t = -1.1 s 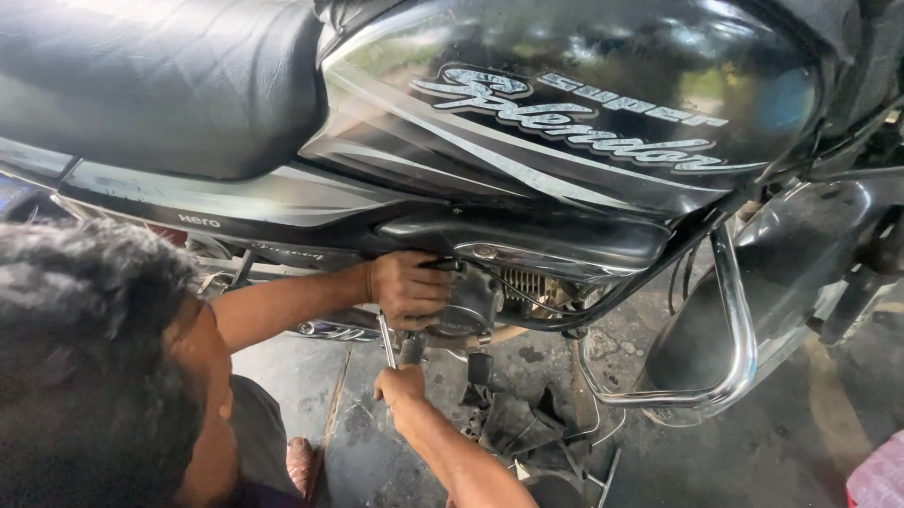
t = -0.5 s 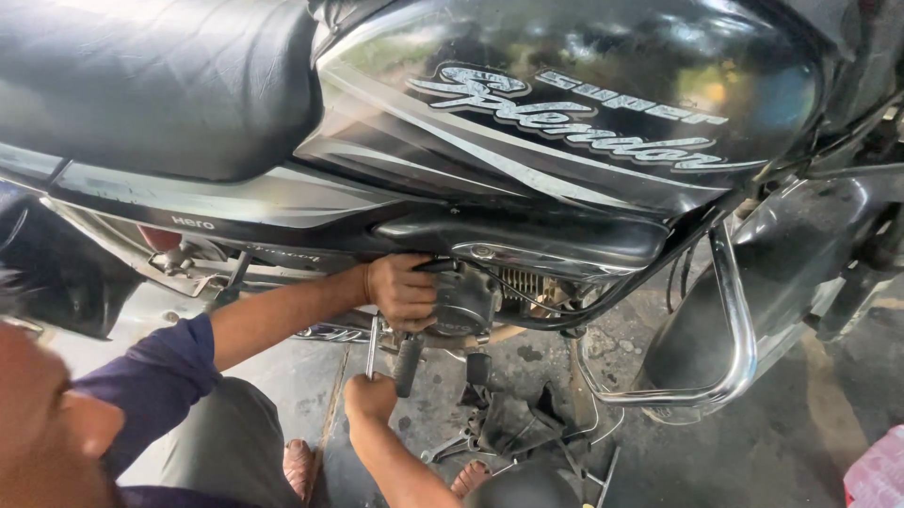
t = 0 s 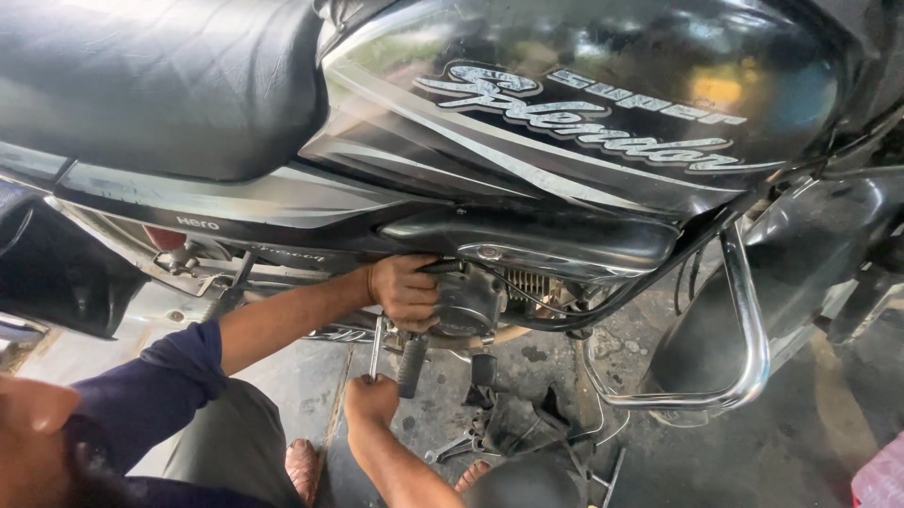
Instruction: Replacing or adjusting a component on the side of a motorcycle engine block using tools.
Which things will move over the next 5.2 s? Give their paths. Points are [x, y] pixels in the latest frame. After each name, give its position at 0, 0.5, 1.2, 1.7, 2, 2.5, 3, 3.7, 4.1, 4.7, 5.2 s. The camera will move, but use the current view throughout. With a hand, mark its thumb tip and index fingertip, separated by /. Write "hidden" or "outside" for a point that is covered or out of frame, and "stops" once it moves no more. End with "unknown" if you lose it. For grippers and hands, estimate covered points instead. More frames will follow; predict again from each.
chrome socket wrench: [377, 347] [363, 351] [360, 408] [356, 427] [349, 437] hidden hidden hidden hidden hidden hidden
kick-start lever: hidden hidden hidden [387, 293] [387, 293] [352, 316] [320, 338] [357, 350] [404, 322] [411, 304] [411, 304]
left hand: [437, 313]/[418, 302] [433, 310]/[415, 304] [385, 396]/[388, 377] [288, 389]/[289, 378] [325, 408]/[346, 389] [435, 355]/[461, 289] [308, 420]/[331, 396] [364, 398]/[383, 304] [420, 367]/[426, 266] [377, 407]/[405, 332] [345, 424]/[379, 373]
right hand: [363, 378]/[359, 387] [347, 379]/[341, 381] [348, 399]/[363, 419] [367, 447]/[370, 450] [360, 451]/[363, 455] unknown

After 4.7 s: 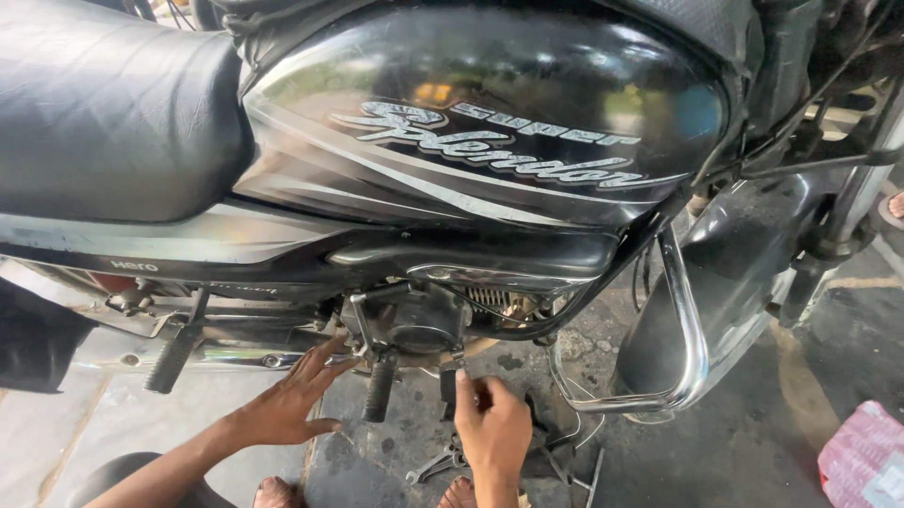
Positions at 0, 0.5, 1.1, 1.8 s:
left hand: [338, 434]/[362, 356] [307, 456]/[341, 400] [273, 415]/[299, 352] [243, 379]/[248, 333]
right hand: [464, 376]/[471, 399] [474, 415]/[482, 416] [467, 423]/[487, 427] [461, 436]/[481, 438]

